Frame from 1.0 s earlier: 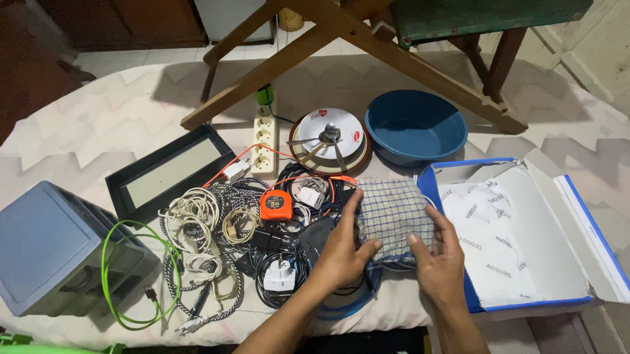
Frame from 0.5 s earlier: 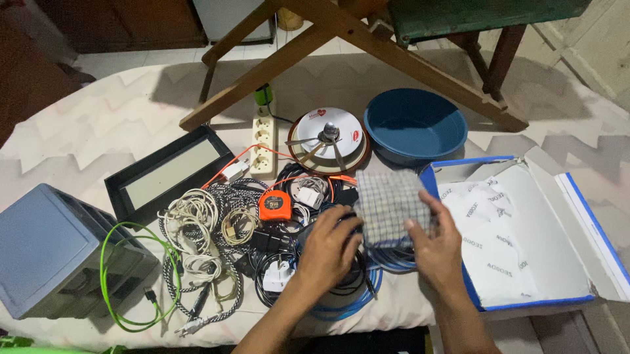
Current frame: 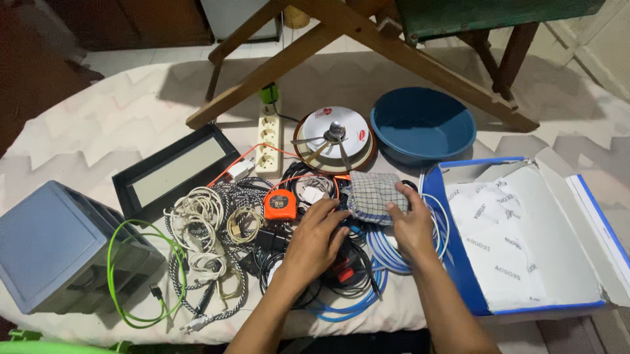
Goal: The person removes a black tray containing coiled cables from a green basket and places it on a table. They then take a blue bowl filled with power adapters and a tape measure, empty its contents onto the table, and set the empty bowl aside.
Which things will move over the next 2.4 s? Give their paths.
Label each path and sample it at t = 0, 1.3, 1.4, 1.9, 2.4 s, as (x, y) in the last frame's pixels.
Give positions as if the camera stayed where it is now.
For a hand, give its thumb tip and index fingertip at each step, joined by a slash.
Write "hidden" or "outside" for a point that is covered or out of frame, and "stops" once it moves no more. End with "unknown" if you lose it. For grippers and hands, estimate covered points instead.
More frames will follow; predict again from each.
checkered folded cloth: (377, 197) (392, 206) stops
black battery pack with red button: (338, 251) (326, 244) (327, 244) (332, 231) (334, 233)
left hand: (347, 231)/(346, 212) (297, 283)/(284, 256) (306, 289)/(290, 254) (312, 298)/(290, 254) (300, 291)/(289, 260)
right hand: (388, 204)/(396, 184) (322, 279)/(330, 234) (320, 281)/(329, 234) (333, 262)/(334, 220) (332, 261)/(335, 220)

